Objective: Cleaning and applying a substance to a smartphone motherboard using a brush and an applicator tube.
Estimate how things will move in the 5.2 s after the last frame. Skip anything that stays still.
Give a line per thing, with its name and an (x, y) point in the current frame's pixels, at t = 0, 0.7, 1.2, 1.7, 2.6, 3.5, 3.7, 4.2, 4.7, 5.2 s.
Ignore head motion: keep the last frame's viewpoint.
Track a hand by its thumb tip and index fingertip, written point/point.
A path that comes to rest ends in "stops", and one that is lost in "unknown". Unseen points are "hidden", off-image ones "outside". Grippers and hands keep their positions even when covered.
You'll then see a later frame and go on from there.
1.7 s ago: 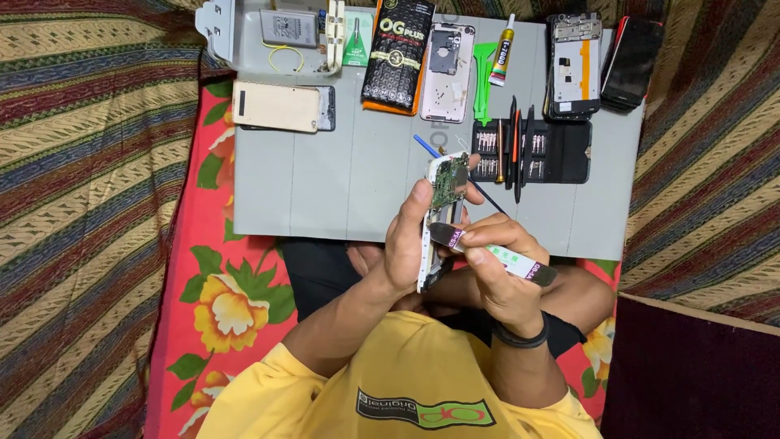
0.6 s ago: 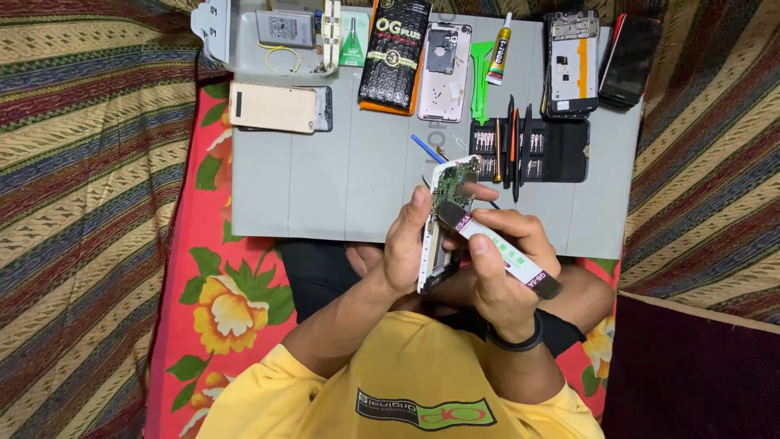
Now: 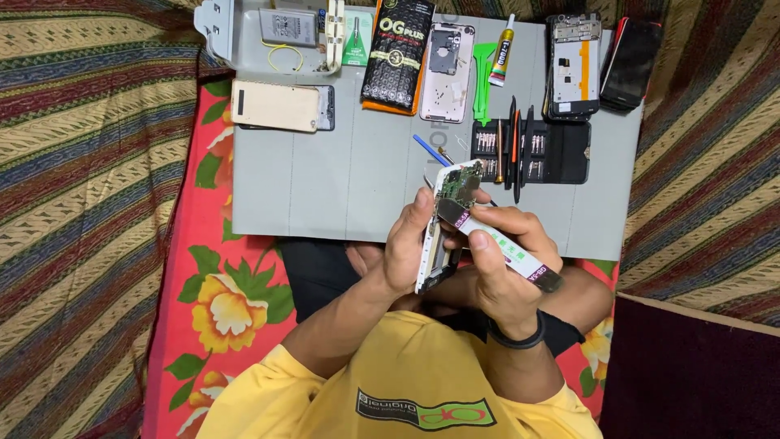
flat metal pry tool with white label: (500, 245) (503, 244) (506, 244) (506, 242) (564, 260) (517, 263) (508, 268) (501, 267) (503, 265) (498, 260)
left hand: (424, 189)/(477, 205) (428, 188)/(477, 205) (431, 191)/(478, 196) (430, 192)/(476, 191) (413, 182)/(497, 196) (450, 232)/(459, 161) (450, 229)/(450, 161) (455, 228)/(448, 161) (455, 226)/(448, 161) (449, 219)/(448, 162)
right hand: (472, 231)/(475, 211) (479, 233)/(483, 216) (483, 234)/(486, 218) (474, 231)/(477, 215) (571, 250)/(559, 222) (454, 259)/(517, 234) (456, 253)/(507, 234) (460, 247)/(499, 237) (462, 247)/(499, 234) (458, 246)/(493, 230)

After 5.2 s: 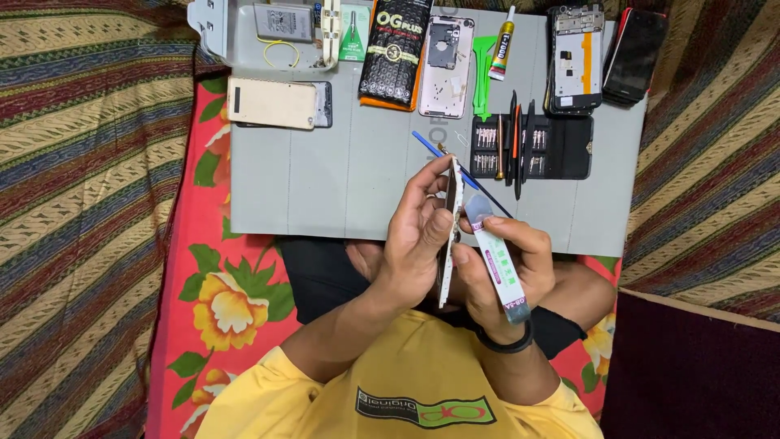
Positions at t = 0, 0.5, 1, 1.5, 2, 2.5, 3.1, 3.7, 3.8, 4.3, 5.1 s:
opened white smartphone with green motherboard: (452, 229) (445, 221) (459, 246) (461, 255) (464, 263) (464, 262) (464, 261) (464, 279) stops
flat metal pry tool with white label: (498, 259) (489, 247) (549, 266) (551, 253) (530, 257) (527, 253) (526, 250) (576, 252) (570, 251) (553, 262) (549, 263)
left hand: (448, 217)/(448, 158) (421, 203)/(471, 202) (423, 213)/(466, 199) (423, 224)/(456, 234) (436, 244)/(470, 230) (436, 244)/(470, 230) (436, 242)/(470, 227) (433, 242)/(467, 242) (436, 241)/(459, 253) (430, 241)/(459, 254) (420, 242)/(442, 263)
right hand: (457, 244)/(493, 227) (452, 229)/(480, 204) (525, 253)/(527, 232) (570, 259)/(551, 238) (529, 257)/(543, 247) (527, 251)/(538, 244) (535, 249)/(544, 241) (600, 287)/(603, 251) (574, 294)/(593, 254) (516, 286)/(576, 258) (515, 288)/(571, 257)

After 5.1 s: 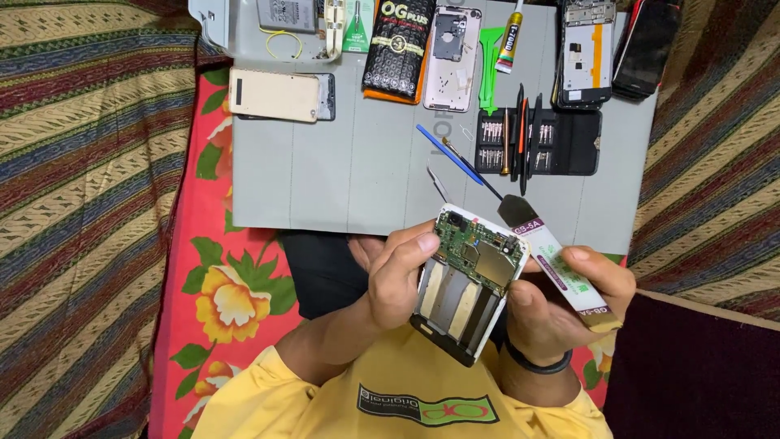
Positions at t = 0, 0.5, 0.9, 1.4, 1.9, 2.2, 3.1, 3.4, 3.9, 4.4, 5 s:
opened white smartphone with green motherboard: (470, 283) (470, 282) (472, 257) (474, 209) (481, 212) (475, 194) (476, 188) stops
flat metal pry tool with white label: (558, 263) (556, 260) (563, 220) (548, 194) (540, 125) (643, 166) (511, 301) (512, 300) (514, 299) (510, 297) (497, 291)
left hand: (426, 240)/(448, 262) (427, 242)/(451, 263) (455, 242)/(486, 205) (434, 232)/(459, 193) (422, 181)/(482, 157) (401, 176)/(458, 145) (402, 180)/(455, 141) stops
right hand: (522, 289)/(581, 258) (517, 272)/(576, 256) (530, 229)/(569, 202) (530, 190)/(547, 175) (520, 138)/(527, 114) (625, 178)/(656, 151) (499, 317)/(513, 289) (498, 315)/(511, 287) (499, 315)/(512, 288) (498, 313)/(509, 285) (491, 311)/(501, 285)

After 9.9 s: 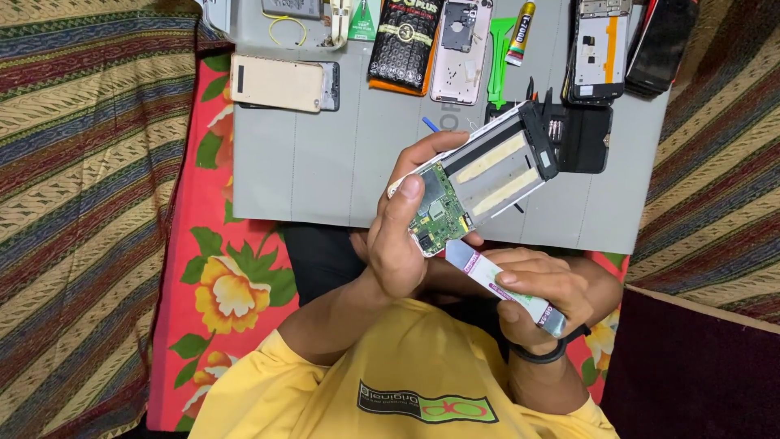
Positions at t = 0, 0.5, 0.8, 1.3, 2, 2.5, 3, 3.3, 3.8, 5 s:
opened white smartphone with green motherboard: (477, 179) (471, 177) (470, 177) (474, 178) (467, 179) (462, 178) (461, 177) (462, 176) (469, 165) (480, 176)
flat metal pry tool with white label: (506, 288) (497, 282) (491, 279) (488, 276) (488, 278) (487, 278) (488, 278) (488, 278) (519, 288) (488, 287)
left hand: (412, 180)/(457, 133) (413, 197)/(447, 136) (408, 190)/(447, 135) (406, 184)/(450, 134) (411, 230)/(446, 157) (412, 232)/(441, 159) (410, 251)/(434, 172) (409, 245)/(435, 171) (399, 152)/(441, 116) (430, 180)/(466, 128)
right hand: (500, 311)/(509, 280) (495, 306)/(504, 279) (490, 302)/(501, 279) (483, 299)/(499, 277) (491, 301)/(500, 280) (489, 302)/(500, 279) (492, 304)/(500, 279) (494, 306)/(500, 279) (538, 269)/(517, 284) (451, 247)/(456, 231)

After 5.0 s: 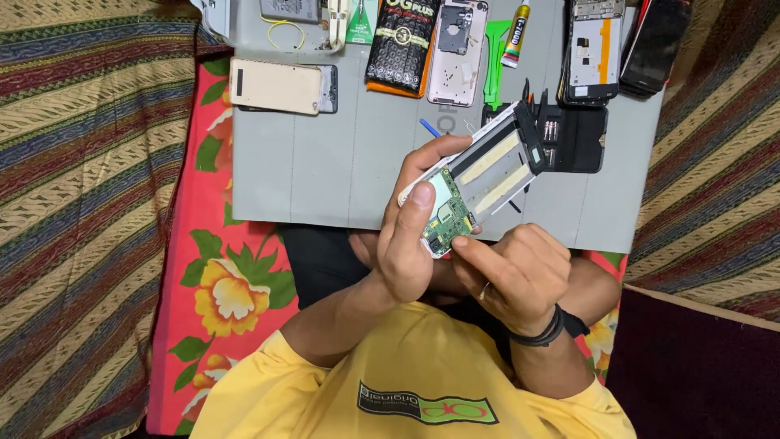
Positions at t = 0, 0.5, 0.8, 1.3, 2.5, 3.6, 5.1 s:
opened white smartphone with green motherboard: (475, 180) (477, 183) (486, 192) (482, 186) (478, 183) (477, 184) (453, 167)
flat metal pry tool with white label: (485, 290) (482, 288) (501, 284) (497, 274) (490, 267) (490, 258) hidden
left hand: (426, 184)/(462, 133) (430, 187)/(467, 134) (427, 176)/(470, 139) (439, 180)/(475, 137) (446, 190)/(474, 142) (452, 192)/(482, 141) (397, 141)/(416, 129)
right hand: (448, 250)/(454, 234) (461, 239)/(450, 238) (457, 243)/(466, 231) (452, 243)/(456, 229) (457, 247)/(463, 236) (458, 245)/(472, 239) (488, 177)/(484, 185)

